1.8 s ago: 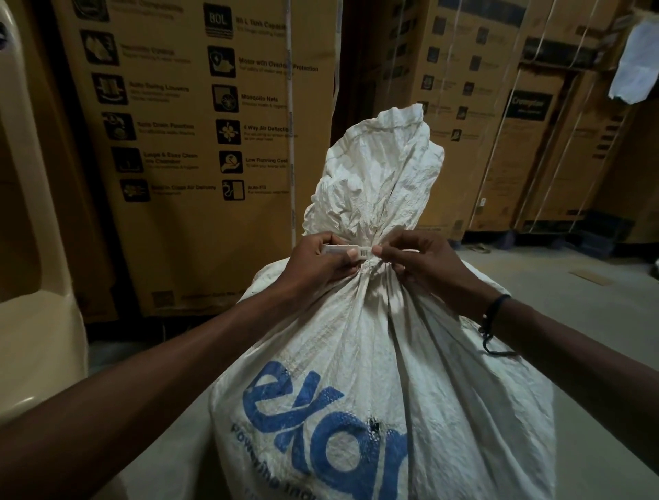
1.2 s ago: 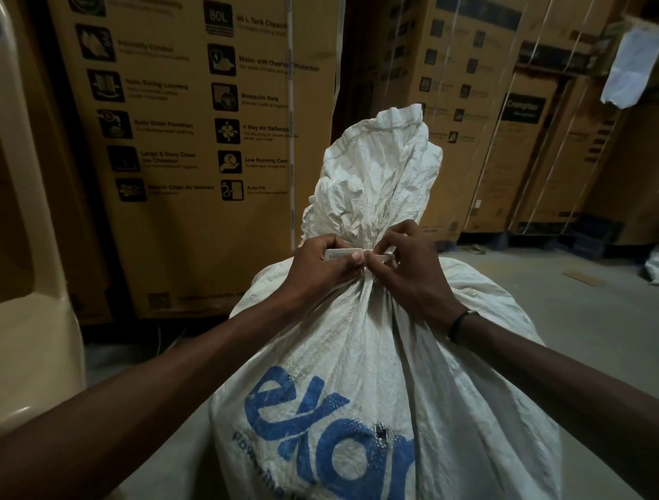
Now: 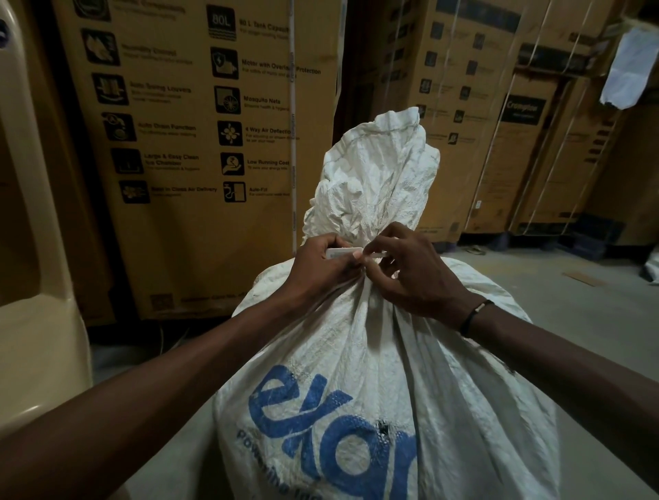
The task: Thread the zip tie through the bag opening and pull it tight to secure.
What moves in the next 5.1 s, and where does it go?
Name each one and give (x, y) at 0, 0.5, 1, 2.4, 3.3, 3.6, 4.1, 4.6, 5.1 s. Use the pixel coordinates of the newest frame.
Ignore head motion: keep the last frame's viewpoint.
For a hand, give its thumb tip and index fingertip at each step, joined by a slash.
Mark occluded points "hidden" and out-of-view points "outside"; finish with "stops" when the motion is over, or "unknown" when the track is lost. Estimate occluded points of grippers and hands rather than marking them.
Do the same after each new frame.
white zip tie with tag: (356, 254) (357, 253) (357, 253) (352, 257) (360, 253) (363, 252) (373, 250) (359, 245) (375, 244)
left hand: (363, 253)/(348, 258) (365, 251)/(352, 256) (361, 252)/(350, 256) (341, 243)/(345, 244) (330, 240)/(331, 231) (349, 229)/(352, 236) (352, 225)/(342, 222) (344, 219)/(342, 224) (371, 224)/(361, 231)
right hand: (363, 256)/(365, 257) (376, 253)/(366, 247) (373, 255)/(376, 257) (357, 261)/(349, 249) (370, 256)/(362, 254) (376, 259)/(362, 252) (388, 255)/(381, 256) (376, 245)/(360, 238) (390, 261)/(371, 231)

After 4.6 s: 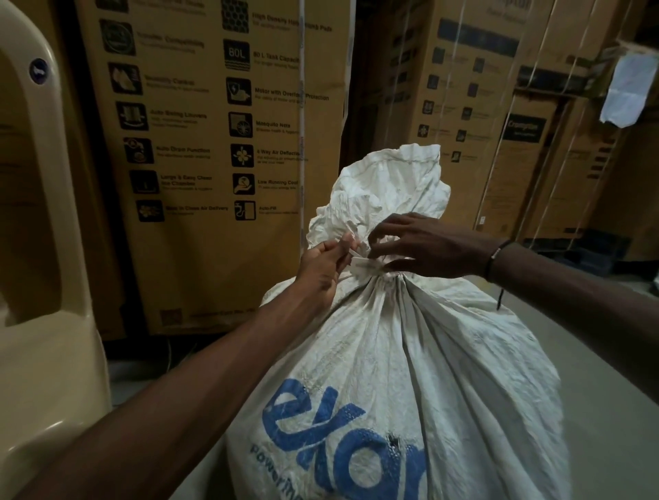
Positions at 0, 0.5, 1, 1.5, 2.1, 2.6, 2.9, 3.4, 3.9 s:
white woven sack with blue logo: (391, 367) (399, 372) (398, 384) (396, 382) (395, 386) stops
white zip tie with tag: (367, 264) (382, 263) (390, 289) (386, 295) stops
left hand: (352, 239)/(349, 244) (379, 243)/(369, 251) (384, 263)/(371, 267) (386, 269)/(375, 272) (380, 294)/(380, 296) (383, 296)/(377, 301) (370, 300)/(368, 300) (376, 303)/(373, 298) (375, 301)/(383, 293)
right hand: (383, 265)/(367, 257) (397, 280)/(378, 250) (402, 305)/(392, 279) (392, 315)/(388, 287) (393, 317)/(391, 284) (393, 319)/(392, 286) (396, 317)/(391, 285) (390, 320)/(389, 283) (399, 293)/(394, 283)

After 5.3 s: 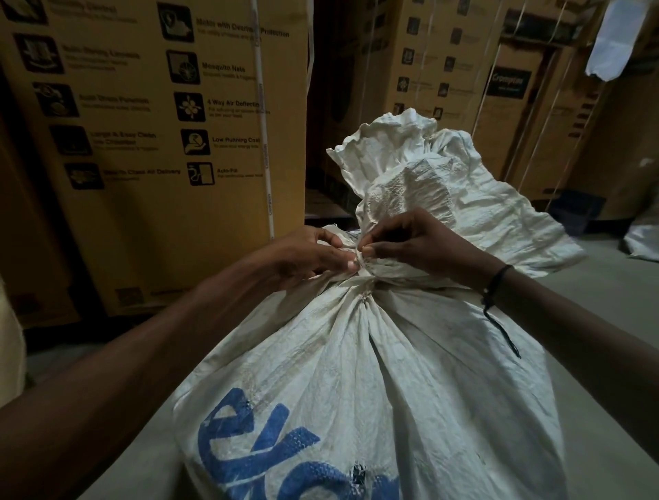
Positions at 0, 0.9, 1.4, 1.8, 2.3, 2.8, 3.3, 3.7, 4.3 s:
white zip tie with tag: (359, 260) (362, 260) (362, 261) (361, 260) (356, 262) (358, 265) (357, 264) (351, 271) (355, 269)
left hand: (357, 273)/(343, 252) (359, 275)/(343, 256) (359, 272)/(343, 256) (353, 273)/(344, 254) (344, 276)/(342, 252) (349, 279)/(343, 255) (350, 271)/(348, 266) (340, 276)/(347, 269) (356, 275)/(349, 274)
right hand: (367, 252)/(360, 248) (367, 261)/(367, 253) (364, 266)/(372, 252) (376, 262)/(372, 251) (360, 268)/(384, 259) (364, 265)/(382, 255) (357, 269)/(363, 253) (366, 273)/(366, 256) (361, 276)/(363, 254)

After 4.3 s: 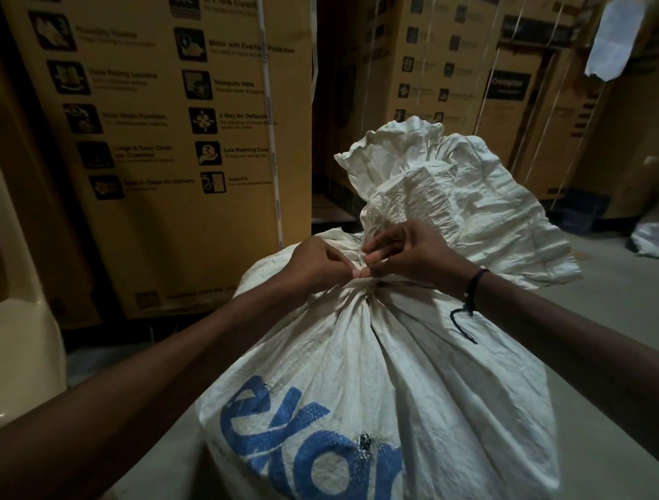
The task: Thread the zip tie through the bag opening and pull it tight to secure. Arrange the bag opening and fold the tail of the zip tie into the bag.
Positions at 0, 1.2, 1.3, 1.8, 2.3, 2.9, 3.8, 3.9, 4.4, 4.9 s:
white woven sack with blue logo: (375, 350) (372, 340) (373, 339) (372, 307) (388, 199) (402, 52) (417, 88) (413, 89) (387, 98) (371, 211)
white zip tie with tag: (360, 268) (359, 250) (358, 244) (358, 242) hidden hidden hidden hidden hidden hidden
left hand: (361, 274)/(355, 273) (348, 254)/(342, 259) (350, 239)/(347, 243) (348, 190)/(345, 199) (329, 136)/(330, 131) (334, 44)/(347, 35) (386, 53)/(376, 55) (387, 67)/(380, 67) (362, 43)/(373, 41) (307, 213)/(314, 211)
right hand: (366, 274)/(368, 254) (377, 242)/(366, 240) (387, 234)/(374, 232) (400, 206)/(391, 202) (427, 128)/(406, 120) (508, 38)/(473, 47) (406, 102)/(391, 122) (404, 94)/(386, 112) (356, 121)/(354, 150) (374, 199)/(374, 216)

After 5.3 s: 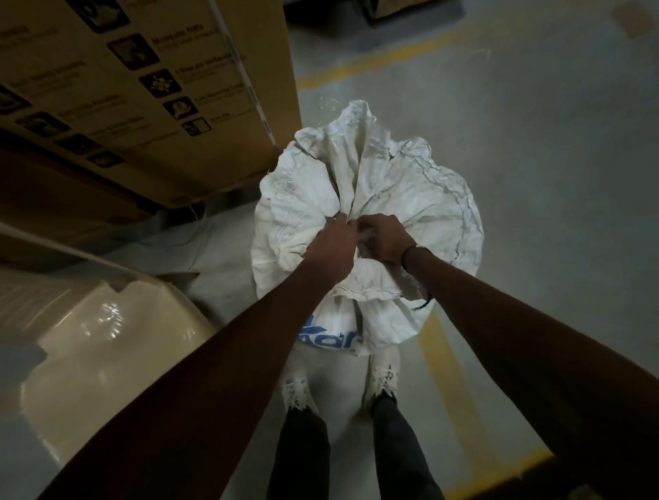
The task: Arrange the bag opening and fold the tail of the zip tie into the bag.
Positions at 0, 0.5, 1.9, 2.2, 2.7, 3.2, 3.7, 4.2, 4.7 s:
white woven sack with blue logo: (360, 247) (352, 244) (355, 251) (356, 246) (349, 241) (348, 236) (351, 237) (354, 237) (362, 249)
left hand: (341, 256)/(344, 234) (338, 261)/(337, 238) (336, 252)/(286, 221) (315, 190)/(292, 187) (326, 172)/(299, 165) (339, 148)/(326, 146) (344, 120)/(346, 139) (373, 136)/(359, 150) (358, 138)/(360, 165)
right hand: (366, 247)/(356, 229) (363, 263)/(356, 231) (401, 266)/(449, 209) (381, 231)/(447, 172) (365, 180)/(373, 166) (347, 169)/(348, 159) (340, 144)/(336, 147) (379, 132)/(361, 148) (366, 143)/(349, 164)

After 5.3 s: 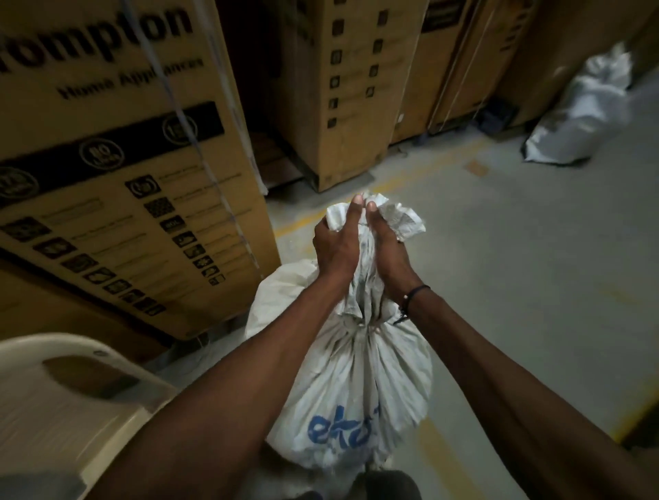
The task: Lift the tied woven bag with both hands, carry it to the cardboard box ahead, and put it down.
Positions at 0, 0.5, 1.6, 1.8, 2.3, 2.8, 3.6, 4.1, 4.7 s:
white woven sack with blue logo: (348, 345) (393, 319) outside outside outside outside outside outside outside
left hand: (360, 198)/(358, 219) outside unknown
right hand: (363, 206)/(354, 220) outside outside outside outside outside outside outside outside

